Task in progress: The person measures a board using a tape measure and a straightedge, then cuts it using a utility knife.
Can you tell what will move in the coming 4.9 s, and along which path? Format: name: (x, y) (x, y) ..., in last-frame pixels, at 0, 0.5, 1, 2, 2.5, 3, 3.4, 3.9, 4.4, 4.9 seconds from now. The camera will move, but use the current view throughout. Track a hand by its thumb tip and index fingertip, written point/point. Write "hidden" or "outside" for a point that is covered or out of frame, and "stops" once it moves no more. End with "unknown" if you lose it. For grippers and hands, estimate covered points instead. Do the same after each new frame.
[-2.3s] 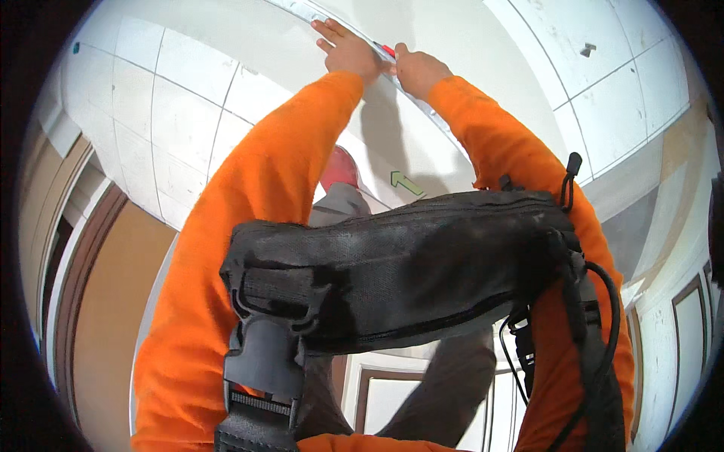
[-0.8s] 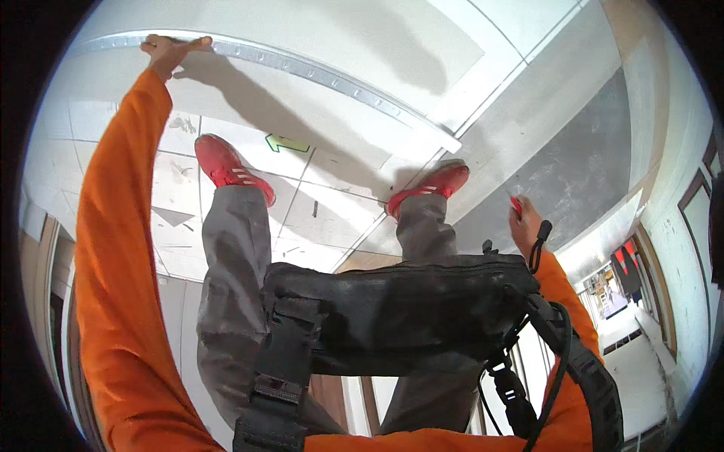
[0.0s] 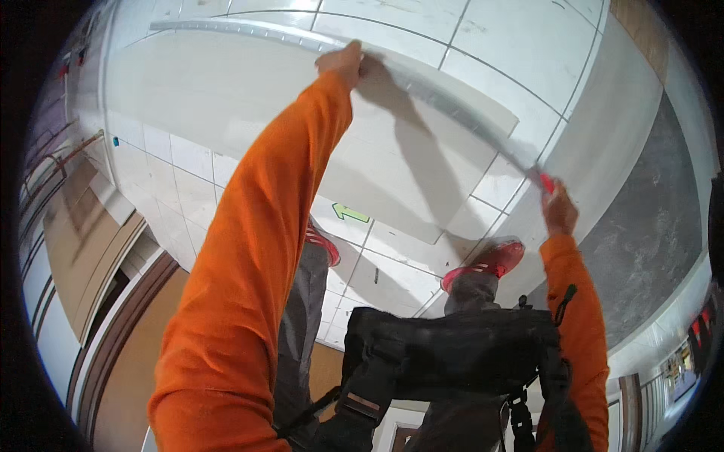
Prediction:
red utility knife: (545, 181) (512, 97) (417, 59) (387, 160) (407, 271) (391, 291) (310, 258) (283, 237) (291, 233) (170, 145)
long metal straightedge: (356, 54) outside stops
long brown and white board: (351, 130) (351, 130) (351, 130) (223, 163) (141, 146) (170, 142) (186, 144) (175, 143) (180, 140) (170, 161)
left hand: (366, 46)/(349, 58) (361, 150)/(358, 147) (330, 221)/(331, 219) (214, 88)/(220, 78) (151, 125)/(144, 118) (198, 203)/(198, 181) (222, 205)/(219, 179) (213, 212)/(215, 184) (159, 177)/(171, 172) (188, 200)/(198, 196)
right hand: (547, 194)/(558, 178) (519, 107)/(518, 87) (424, 74)/(428, 57) (380, 185)/(394, 176) (398, 286)/(402, 257) (403, 295)/(397, 278) (316, 255)/(306, 227) (291, 239)/(276, 213) (292, 235)/(288, 216) (164, 146)/(175, 137)

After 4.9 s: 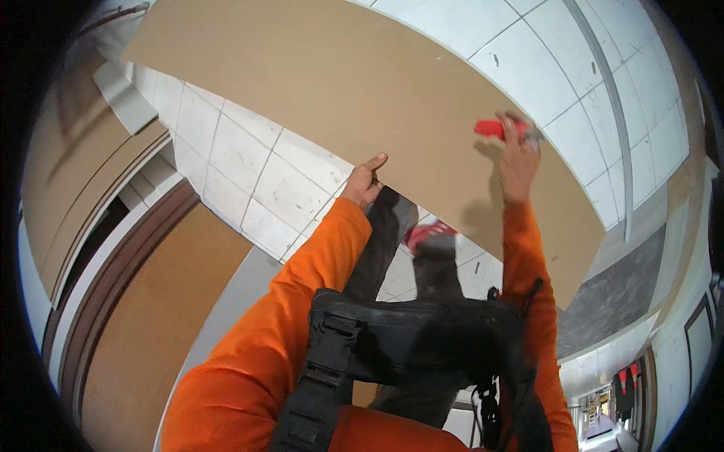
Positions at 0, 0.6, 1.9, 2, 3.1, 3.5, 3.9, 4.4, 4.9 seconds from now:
red utility knife: (501, 129) (438, 109) (513, 301) (520, 286) outside outside outside outside outside
long brown and white board: (390, 96) (390, 101) (302, 34) (301, 33) outside outside outside outside outside
left hand: (384, 152)/(391, 152) (382, 151)/(384, 154) (259, 71)/(268, 81) (261, 69)/(268, 79) outside/(247, 2) (215, 2)/(224, 6) outside outside outside
right hand: (502, 127)/(501, 121) (442, 106)/(440, 105) (504, 282)/(506, 286) (505, 276)/(507, 281) outside outside outside outside outside

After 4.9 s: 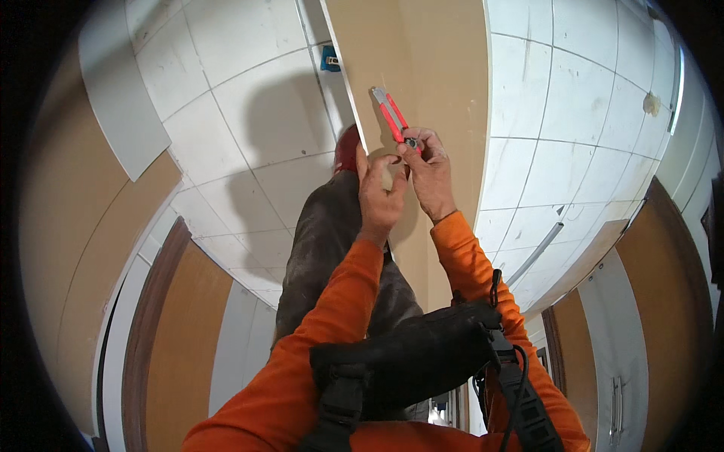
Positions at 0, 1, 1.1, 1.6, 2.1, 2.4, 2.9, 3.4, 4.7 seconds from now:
red utility knife: (393, 116) (391, 123) (386, 123) (399, 122) (401, 122) (394, 123) (396, 129) outside outside
long brown and white board: (441, 169) (437, 185) (433, 187) (435, 180) (435, 129) (433, 120) (434, 120) (430, 109) (422, 107)
left hand: (403, 168)/(398, 154) (397, 163)/(397, 151) (394, 163)/(393, 152) (392, 169)/(390, 157) (396, 169)/(391, 161) (396, 171)/(390, 160) (398, 169)/(392, 160) (394, 164)/(376, 148) (372, 126)/(369, 125)
right hand: (400, 147)/(407, 137) (393, 146)/(394, 134) (389, 144)/(391, 132) (396, 127)/(406, 140) (397, 126)/(409, 141) (405, 126)/(413, 141) (401, 133)/(403, 144) outside outside

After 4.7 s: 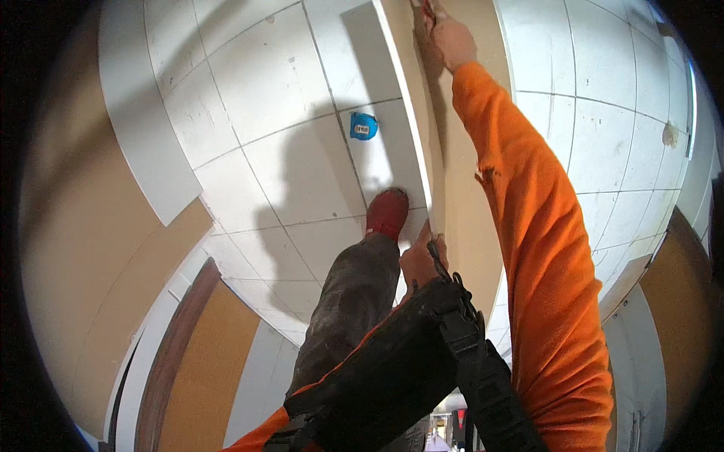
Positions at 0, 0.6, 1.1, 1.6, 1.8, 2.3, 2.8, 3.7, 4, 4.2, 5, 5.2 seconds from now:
red utility knife: (428, 9) (439, 46) (455, 183) (463, 234) (459, 259) (458, 297) (458, 318) (456, 351) (455, 354) (455, 360) (453, 372) (452, 373)
long brown and white board: (458, 181) (469, 209) (450, 209) (452, 237) (449, 251) (445, 270) (444, 289) (448, 323) (447, 329) (444, 329) (430, 314) (423, 314)
left hand: (409, 201)/(406, 198) (441, 224)/(439, 225) (436, 224)/(431, 220) (452, 313)/(449, 302) (453, 318)/(451, 308) (442, 323)/(442, 315) (445, 334)/(443, 328) (447, 363)/(445, 358) (446, 369)/(445, 365) (446, 368)/(444, 364) (440, 357)/(440, 353) (438, 354)/(438, 350)
right hand: (423, 18)/(428, 2) (447, 52)/(444, 39) (456, 195)/(457, 180) (462, 242)/(468, 227) (462, 264)/(463, 250) (459, 304)/(461, 291) (456, 322)/(461, 314) (457, 354)/(458, 347) (456, 357)/(456, 351) (455, 363)/(456, 357) (452, 374)/(455, 370) (451, 376)/(453, 371)

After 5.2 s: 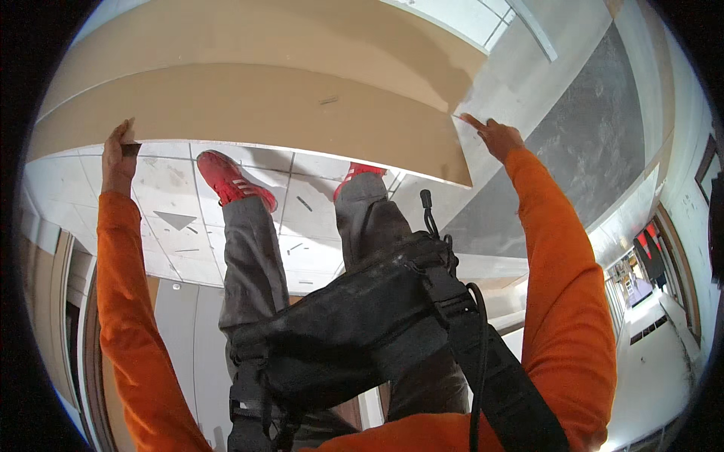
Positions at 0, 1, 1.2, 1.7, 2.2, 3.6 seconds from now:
red utility knife: (472, 122) (474, 207) (462, 190) (440, 171) (483, 135) (530, 309)
long brown and white board: (255, 96) (200, 129) (175, 133) (183, 131) (220, 114) (90, 178)
long brown board strip: (294, 32) (294, 32) (294, 32) (294, 32) (294, 32) (128, 80)
left hand: (122, 123)/(127, 117) (164, 163)/(168, 157) (144, 173)/(147, 169) (134, 148)/(137, 146) (159, 67)/(117, 84) unknown
right hand: (485, 135)/(467, 115) (465, 220)/(467, 215) (456, 202)/(461, 204) (446, 184)/(448, 185) (479, 140)/(475, 143) (529, 303)/(545, 300)

